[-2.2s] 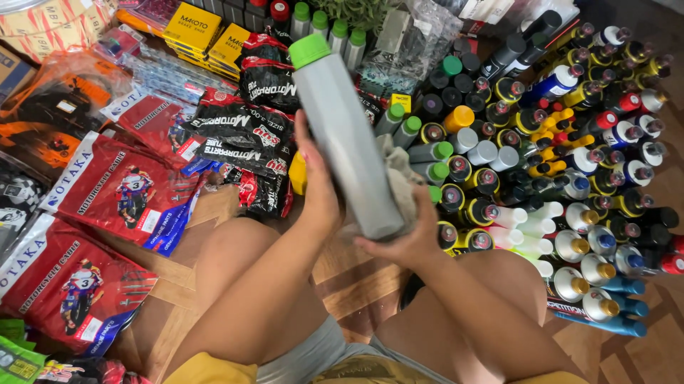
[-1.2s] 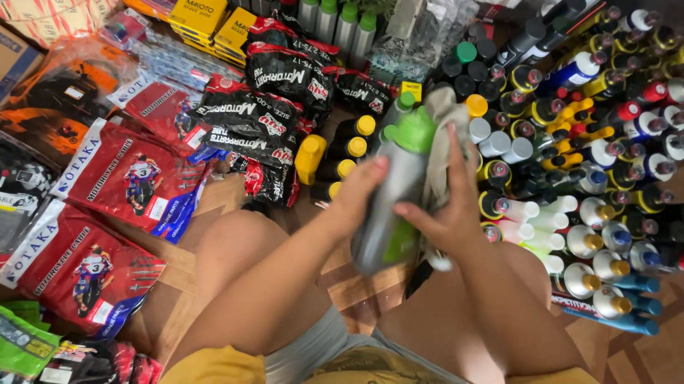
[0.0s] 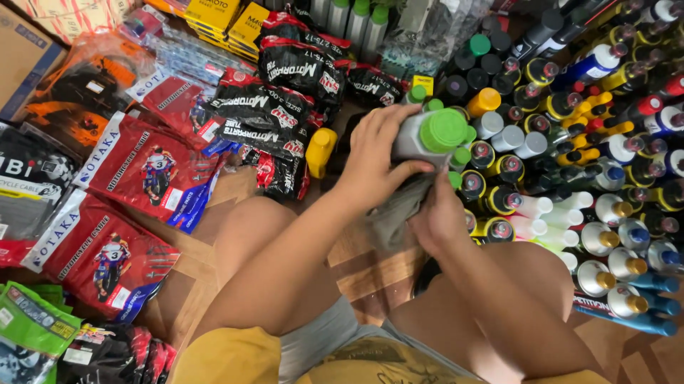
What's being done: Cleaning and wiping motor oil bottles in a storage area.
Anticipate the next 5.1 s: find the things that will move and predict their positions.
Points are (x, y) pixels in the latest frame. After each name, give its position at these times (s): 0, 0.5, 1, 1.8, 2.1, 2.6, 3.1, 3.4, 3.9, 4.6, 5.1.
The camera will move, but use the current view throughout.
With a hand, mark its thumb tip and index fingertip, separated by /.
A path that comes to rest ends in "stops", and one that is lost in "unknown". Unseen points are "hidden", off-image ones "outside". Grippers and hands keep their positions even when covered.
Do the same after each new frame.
grey wiping cloth: (401, 211) (429, 163) (509, 168) (497, 168) (494, 167) (490, 167) (493, 171) (496, 167) (431, 186) (425, 186) (419, 176)
grey oil bottle with green cap: (422, 141) (413, 172) (390, 197) (379, 203) (379, 193) (378, 190) (379, 176) stops
grey oil bottle with green cap: hidden hidden (401, 189) (401, 189) (401, 189) (401, 189) (401, 189) (397, 200) (405, 191) (378, 178) (367, 166)
left hand: (429, 165)/(411, 100) (410, 207)/(418, 165) (393, 213)/(405, 177) (369, 197)/(385, 196) (373, 183)/(387, 182) (367, 187)/(371, 181) (400, 196)/(405, 173) (392, 202)/(402, 183) (426, 202)/(423, 151) (355, 164)/(364, 145) (324, 153)/(336, 137)
right hand: (445, 166)/(414, 153) (408, 172)/(422, 160) (569, 119)/(549, 118) (530, 126)/(521, 123) (526, 127)/(517, 124) (516, 130)/(508, 128) (526, 128)/(516, 124) (527, 127)/(524, 118) (428, 173)/(425, 147) (410, 207)/(420, 164) (406, 187)/(419, 144)

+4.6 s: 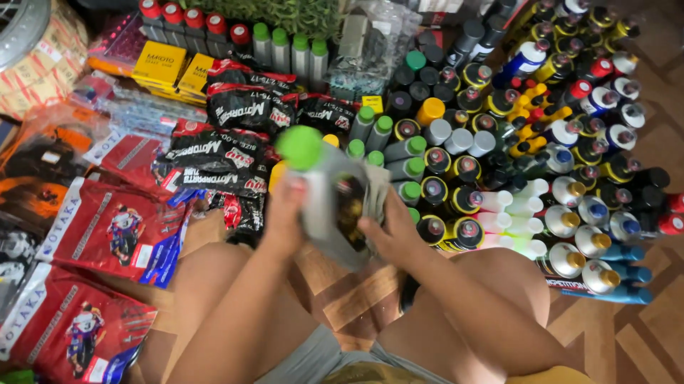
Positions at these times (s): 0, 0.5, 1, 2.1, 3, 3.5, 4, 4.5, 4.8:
grey wiping cloth: (374, 197) (370, 189) (344, 254) (335, 211) (356, 151) (351, 172) (404, 199) (363, 206) (346, 254)
grey oil bottle with green cap: (329, 197) (316, 187) (279, 160) (283, 156) (342, 212) (330, 164) (359, 248) (302, 169) (302, 172)
left hand: (301, 187)/(313, 168) (272, 182)/(285, 164) (222, 177)/(256, 135) (237, 153)/(267, 130) (338, 188)/(354, 161) (315, 171)/(343, 167) (380, 225)/(378, 209) (264, 159)/(300, 140) (248, 180)/(290, 142)
right hand: (361, 219)/(369, 178) (357, 201)/(365, 159) (369, 185)/(348, 192) (322, 243)/(341, 173) (329, 215)/(327, 167) (329, 224)/(344, 167) (395, 191)/(386, 182) (341, 218)/(351, 169) (368, 204)/(340, 209)

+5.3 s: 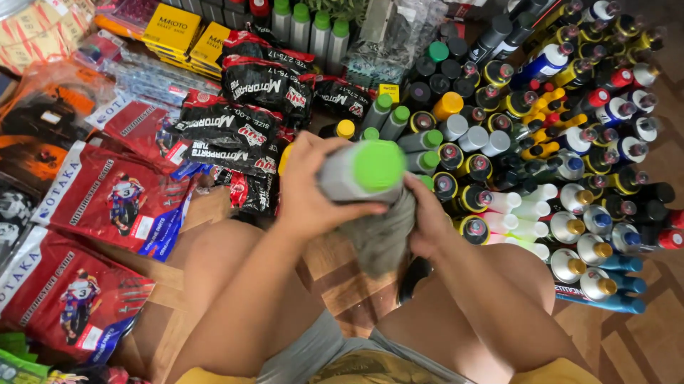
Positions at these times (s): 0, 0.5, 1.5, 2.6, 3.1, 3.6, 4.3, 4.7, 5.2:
grey wiping cloth: (383, 235) (394, 178) (474, 161) (459, 171) (452, 170) (452, 150) (447, 187) (435, 167) (384, 182)
grey oil bottle with green cap: (358, 176) (383, 204) (356, 217) (373, 199) (373, 199) (373, 199) (373, 199) hidden hidden
grey oil bottle with green cap: (369, 135) (369, 135) (369, 135) (369, 135) (368, 152) (445, 91) (344, 134) (406, 201) (354, 143)
left hand: (382, 209)/(350, 144) (393, 238)/(384, 187) (372, 222)/(339, 209) (370, 145)/(377, 127) (367, 146)/(366, 138) (425, 98)/(437, 54) (305, 132)/(322, 115) (386, 176)/(404, 170) (317, 127)/(345, 130)
right hand: (404, 175)/(371, 180) (378, 217)/(392, 192) (527, 125)/(516, 122) (506, 135)/(493, 122) (482, 141)/(478, 130) (496, 133)/(490, 104) (485, 161)/(455, 146) (405, 190)/(431, 131) (375, 212)/(374, 185)

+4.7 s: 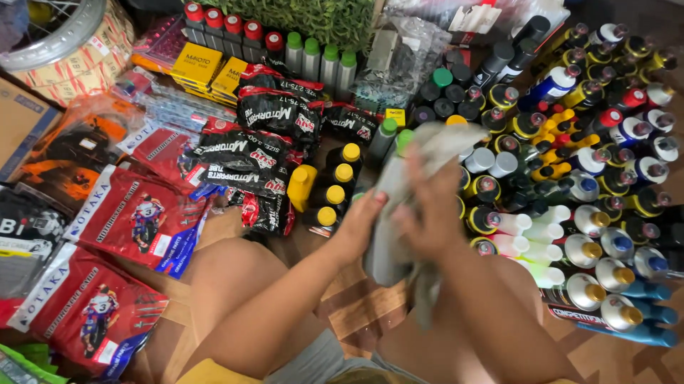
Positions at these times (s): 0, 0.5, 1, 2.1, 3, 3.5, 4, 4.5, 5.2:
grey wiping cloth: (422, 187) (376, 201) (506, 159) (448, 174) (370, 265) (411, 208) (387, 216) (423, 223) (446, 218)
grey oil bottle with green cap: (393, 219) (348, 165) (378, 229) (400, 221) (321, 183) (377, 197) (350, 173) (358, 194) (407, 235)
left hand: (380, 195)/(400, 190) (315, 150)/(344, 153) (360, 198)/(380, 206) (383, 198)/(401, 196) (299, 152)/(334, 146) (351, 172)/(356, 185) (306, 149)/(344, 151) (282, 152)/(365, 141) (403, 206)/(413, 185)
right hand: (395, 209)/(416, 153) (368, 230)/(366, 204) (543, 178)/(566, 174) (451, 152)/(442, 132) (391, 203)/(361, 206) (377, 218)/(412, 169) (351, 244)/(386, 177) (408, 230)/(398, 193) (452, 171)/(436, 160)

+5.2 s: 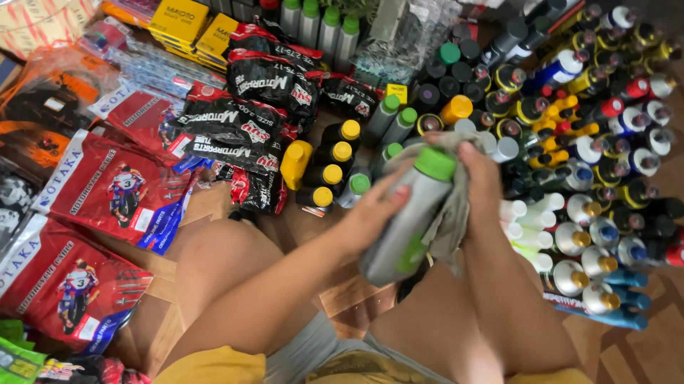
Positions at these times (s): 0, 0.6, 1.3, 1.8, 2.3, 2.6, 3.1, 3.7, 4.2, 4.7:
grey wiping cloth: (451, 203) (427, 203) (422, 214) (477, 182) (474, 165) (478, 163) (480, 164) (478, 161) (476, 165) (449, 172)
grey oil bottle with green cap: (408, 219) (380, 167) (399, 164) (462, 147) (387, 141) (385, 141) (378, 148) (373, 144) stops
grey oil bottle with green cap: (388, 158) (388, 158) (388, 158) (388, 158) (388, 158) (388, 158) (388, 158) (388, 158) (391, 157) (435, 166)
left hand: (407, 189)/(415, 166) (331, 142)/(338, 99) (373, 175)/(349, 139) (443, 167)/(419, 114) (389, 154)/(368, 127) (386, 157)/(374, 118) (381, 157)/(369, 137) (386, 172)/(387, 145) (398, 156)/(392, 132) (463, 161)/(467, 107)
right hand: (462, 153)/(442, 140) (423, 197)/(394, 185) (459, 159)/(422, 152) (522, 146)/(497, 142) (479, 155)/(487, 142) (489, 152)/(492, 142) (495, 146)/(489, 140) (502, 143)/(491, 135) (510, 139)/(496, 131) (467, 164)/(474, 129)

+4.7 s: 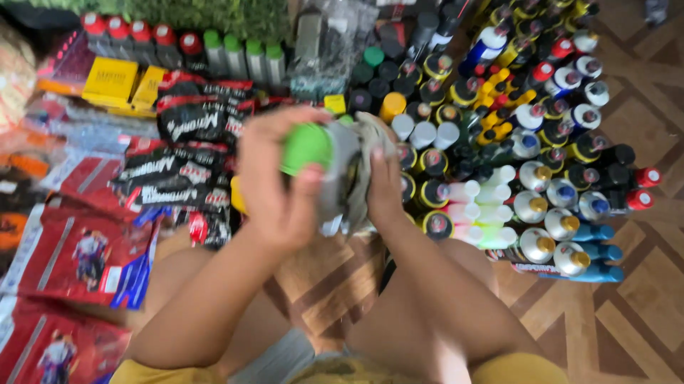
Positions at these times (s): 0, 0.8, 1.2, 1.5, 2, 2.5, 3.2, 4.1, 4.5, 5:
grey wiping cloth: (363, 171) (313, 219) (373, 189) (308, 209) (365, 194) (382, 173) (316, 190) (357, 180) (311, 295) (385, 165)
grey oil bottle with green cap: (323, 171) (242, 164) (328, 206) (258, 166) (295, 174) (289, 141) (281, 176) (331, 232) (287, 220) (302, 185)
left hand: (318, 164)/(309, 115) (197, 161)/(240, 131) (300, 188)/(317, 159) (222, 158)/(267, 144) (249, 186)/(285, 144) (239, 156)/(258, 126) (238, 158)/(269, 147) (295, 181)/(341, 183) (199, 189)/(290, 175) (299, 224)/(274, 148)
right hand: (374, 160)/(379, 124) (296, 245)/(300, 190) (352, 154)/(351, 107) (297, 229)/(289, 176) (346, 173)/(335, 171) (366, 164)/(372, 135) (297, 222)/(308, 149) (334, 184)/(336, 168) (331, 217)/(308, 223) (370, 173)/(369, 140)

